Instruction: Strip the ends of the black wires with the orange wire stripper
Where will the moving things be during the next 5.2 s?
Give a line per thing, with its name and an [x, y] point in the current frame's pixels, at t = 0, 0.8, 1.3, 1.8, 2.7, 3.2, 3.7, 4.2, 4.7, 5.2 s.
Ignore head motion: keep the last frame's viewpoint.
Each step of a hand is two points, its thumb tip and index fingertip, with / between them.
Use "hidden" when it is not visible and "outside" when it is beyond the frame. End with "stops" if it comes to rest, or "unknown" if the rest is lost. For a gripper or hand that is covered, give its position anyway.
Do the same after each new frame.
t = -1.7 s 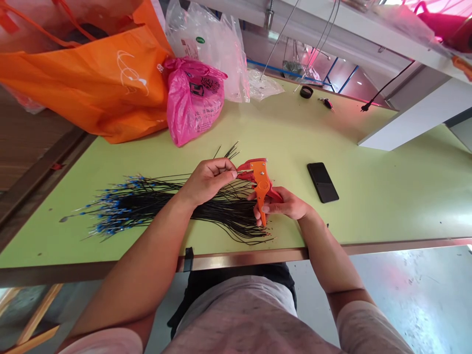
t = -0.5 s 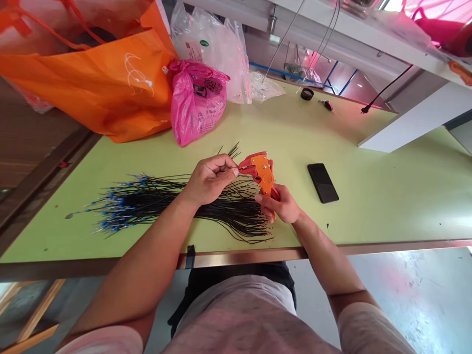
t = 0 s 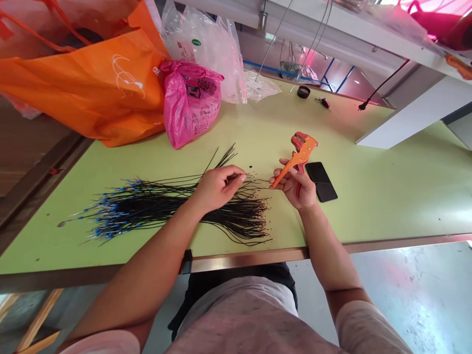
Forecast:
orange wire stripper: [298, 158] [296, 160] [297, 161] [294, 161] [290, 162] [286, 164] [300, 157] [294, 161] [278, 174] [293, 176]
small bunch of black wires: [223, 160] [223, 160] [223, 160] [226, 160] [219, 162] [216, 159] [212, 156] [226, 150] [240, 156] [244, 166]
left hand: [247, 179]/[246, 179] [258, 199]/[260, 190] [245, 176]/[243, 179] [225, 164]/[220, 159] [214, 163]/[213, 165] [215, 169]/[212, 167] [212, 163]/[211, 160] [229, 158]/[225, 161] [235, 160]/[229, 163] [244, 165]/[238, 167]
right hand: [290, 171]/[282, 163] [285, 171]/[280, 164] [284, 171]/[279, 165] [279, 173]/[275, 167] [276, 174]/[275, 167] [275, 174]/[273, 169] [283, 169]/[286, 163] [276, 173]/[280, 166] [280, 182]/[288, 169] [246, 161]/[249, 158]

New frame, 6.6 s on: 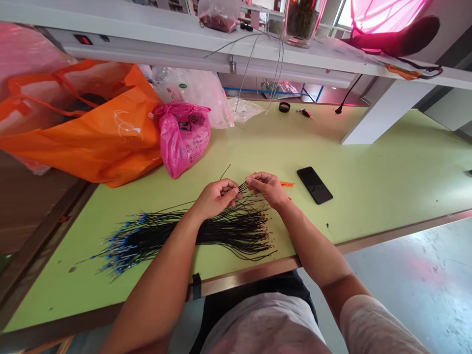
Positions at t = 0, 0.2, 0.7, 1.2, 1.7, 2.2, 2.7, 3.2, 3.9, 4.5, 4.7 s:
right hand: [244, 180]/[248, 182] [244, 181]/[248, 183] [245, 180]/[247, 183] [245, 181]/[248, 184] [248, 176]/[251, 182] [246, 178]/[249, 183] [251, 173]/[252, 178] [250, 175]/[249, 178] [248, 177]/[249, 179] [246, 181]/[246, 179] [242, 185]/[243, 182]

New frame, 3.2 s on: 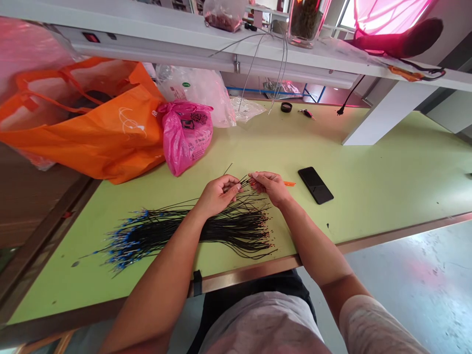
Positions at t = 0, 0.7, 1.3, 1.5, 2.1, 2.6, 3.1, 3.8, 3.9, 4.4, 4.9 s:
small bunch of black wires: [242, 183] [244, 185] [243, 184] [243, 183] [242, 183] [231, 179] [235, 181] [238, 184] stops
left hand: [246, 186]/[240, 186] [247, 189]/[242, 189] [247, 187]/[241, 188] [247, 186]/[241, 188] [247, 186]/[240, 188] [236, 181]/[231, 181] [239, 184]/[235, 185] [242, 186]/[237, 188] stops
right hand: [252, 173]/[250, 177] [250, 175]/[250, 178] [248, 180]/[247, 177] [244, 184]/[245, 181] [243, 183]/[246, 185] [298, 157]/[295, 157] [294, 157]/[291, 157] stops

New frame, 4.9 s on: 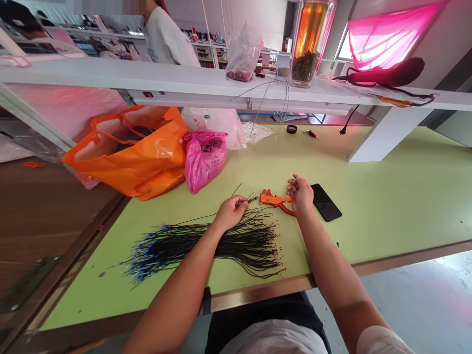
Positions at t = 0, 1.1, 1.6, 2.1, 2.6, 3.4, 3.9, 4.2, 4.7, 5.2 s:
orange wire stripper: [276, 201] [276, 201] [276, 201] [275, 201] [285, 178] [261, 199] [258, 201] stops
small bunch of black wires: [248, 201] [248, 200] [246, 200] [240, 196] [238, 193] [228, 187] stops
left hand: [250, 202]/[248, 204] [248, 202]/[248, 204] [249, 201]/[248, 203] [246, 199]/[243, 203] [246, 197]/[238, 200] [237, 191]/[232, 194] [240, 192]/[235, 195] stops
right hand: [296, 174]/[294, 177] [295, 175]/[294, 176] [278, 183]/[278, 182] [284, 213]/[281, 198] [289, 193]/[284, 188] [263, 215]/[256, 205] [260, 223]/[252, 210] [259, 224]/[251, 214] [256, 224]/[254, 217] [254, 222]/[256, 218]

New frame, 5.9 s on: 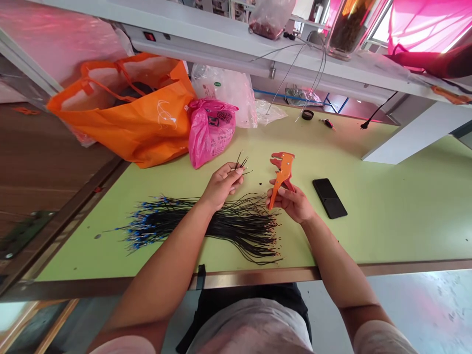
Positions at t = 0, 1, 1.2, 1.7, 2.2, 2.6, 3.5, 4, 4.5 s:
orange wire stripper: [283, 175] [283, 177] [284, 176] [282, 176] [268, 188] [266, 189] [268, 189] [277, 180] [279, 179]
small bunch of black wires: [238, 168] [256, 193] [257, 192] [249, 182] [237, 171] [236, 172] [235, 171] [240, 168] [246, 175]
left hand: [246, 172]/[242, 172] [263, 199]/[257, 198] [264, 198]/[258, 197] [256, 187]/[249, 187] [247, 177]/[241, 179] [247, 177]/[242, 179] [249, 175]/[241, 178] [248, 171]/[245, 172] [252, 177]/[251, 180]
right hand: [279, 191]/[272, 184] [267, 195]/[270, 183] [268, 194]/[271, 183] [271, 194]/[271, 184] [266, 209]/[261, 201] [264, 212]/[259, 203] [260, 205]/[264, 206] [270, 197]/[267, 190] [272, 198]/[269, 188]

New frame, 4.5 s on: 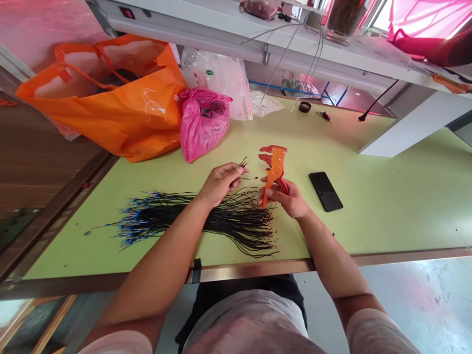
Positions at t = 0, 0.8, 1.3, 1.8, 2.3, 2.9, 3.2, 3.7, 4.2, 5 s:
orange wire stripper: [275, 172] [285, 166] [272, 175] [266, 181] [263, 183] [263, 183] [264, 183] [264, 182] [264, 181] [287, 165]
small bunch of black wires: [241, 168] [246, 177] [236, 168] [236, 166] [236, 169] [237, 167] [236, 167] [236, 166] [234, 164] [248, 179]
left hand: [247, 170]/[247, 174] [256, 181]/[252, 183] [244, 171]/[237, 176] [243, 169]/[236, 172] [244, 171]/[238, 174] [243, 172]/[237, 175] [243, 172]/[238, 175] [245, 171]/[238, 174] [244, 169]/[239, 171] [256, 181]/[251, 182]
right hand: [267, 192]/[265, 182] [270, 186]/[271, 174] [268, 195]/[264, 187] [263, 202]/[259, 194] [262, 203]/[258, 196] [258, 199]/[259, 199] [258, 199]/[259, 199] [256, 197]/[264, 202] [258, 199]/[260, 197] [272, 182]/[274, 173]

